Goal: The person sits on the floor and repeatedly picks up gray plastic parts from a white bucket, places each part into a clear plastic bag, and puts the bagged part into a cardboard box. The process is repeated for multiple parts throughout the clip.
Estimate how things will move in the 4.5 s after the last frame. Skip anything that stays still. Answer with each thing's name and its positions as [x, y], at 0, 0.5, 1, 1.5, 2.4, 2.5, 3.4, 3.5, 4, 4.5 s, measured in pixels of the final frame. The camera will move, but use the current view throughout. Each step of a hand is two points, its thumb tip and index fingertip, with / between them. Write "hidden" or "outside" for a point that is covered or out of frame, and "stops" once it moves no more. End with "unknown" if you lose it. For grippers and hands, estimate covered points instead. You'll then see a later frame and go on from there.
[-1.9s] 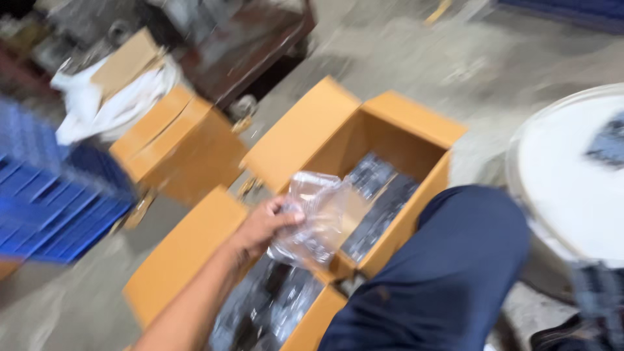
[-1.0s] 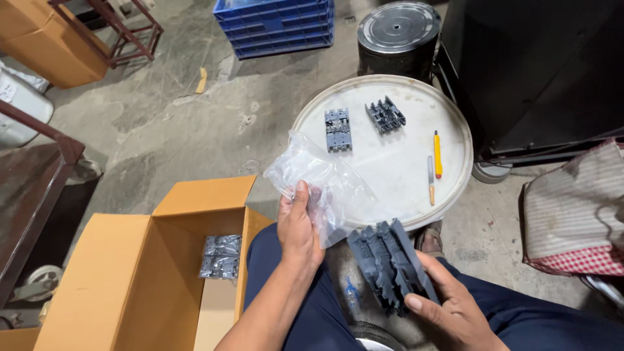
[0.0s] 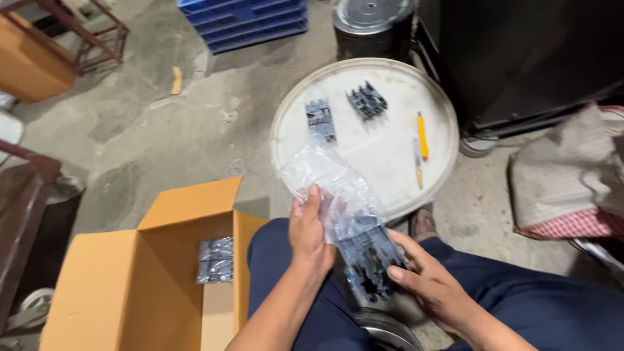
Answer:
gray plastic housing part: [371, 259] [375, 238] [390, 245] [384, 242] [386, 246] [392, 235] [443, 278] [442, 271] [493, 205] [231, 233]
clear plastic bag: [331, 193] [347, 194] [346, 205] [344, 205] [385, 235] [391, 229] [436, 274] [435, 268] [491, 203] [233, 231]
left hand: [314, 189]/[318, 187] [329, 189]/[331, 184] [337, 208]/[341, 196] [342, 230]/[360, 192] [368, 220]/[399, 232] [372, 221]/[399, 236] [416, 237]/[440, 221] [405, 236]/[432, 214] [496, 230]/[470, 176] [215, 239]/[202, 237]
right hand: [394, 270]/[381, 238] [403, 250]/[387, 211] [420, 249]/[390, 233] [410, 244]/[391, 239] [405, 236]/[416, 242] [409, 230]/[418, 237] [476, 234]/[464, 226] [485, 242]/[442, 243] [472, 243]/[492, 210] [474, 235]/[475, 199]

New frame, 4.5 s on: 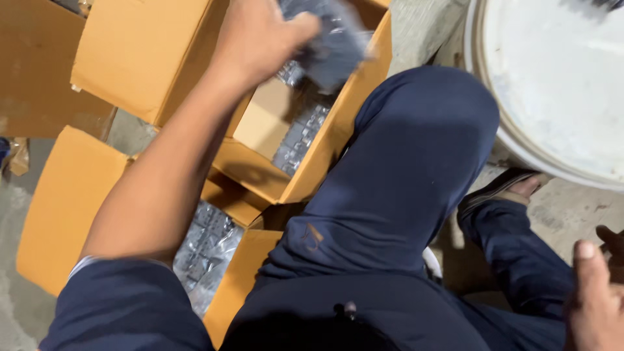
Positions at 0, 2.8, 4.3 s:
gray plastic housing part: [327, 41] hidden [263, 147]
clear plastic bag: [330, 41] hidden [263, 147]
clear plastic bag: hidden [280, 158] [314, 134]
left hand: [308, 35]/[292, 20] [240, 170]/[246, 162] [295, 74]/[297, 80]

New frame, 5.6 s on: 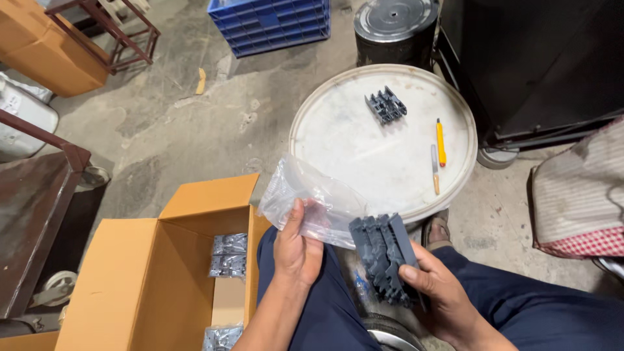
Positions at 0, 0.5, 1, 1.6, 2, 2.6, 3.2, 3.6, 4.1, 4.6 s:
gray plastic housing part: [386, 259] [392, 254] [389, 249] [383, 245] [369, 254] [370, 255] [373, 259] [376, 263] [357, 267] [374, 263]
clear plastic bag: [312, 203] [313, 198] [316, 198] [315, 194] [319, 196] [317, 199] [327, 203] [338, 207] [331, 216] [364, 236]
left hand: [296, 203]/[304, 200] [287, 198]/[304, 191] [315, 215]/[312, 186] [313, 210]/[308, 189] [313, 213]/[312, 193] [315, 219]/[318, 202] [323, 230]/[336, 214] [325, 236]/[353, 232] [321, 238]/[361, 217] [347, 224]/[384, 239]
right hand: [406, 268]/[381, 243] [408, 275]/[397, 237] [400, 263]/[385, 232] [408, 244]/[376, 230] [387, 254]/[362, 236] [387, 252]/[364, 237] [392, 250]/[372, 225] [403, 252]/[374, 226] [382, 252]/[360, 244] [390, 244]/[402, 232]

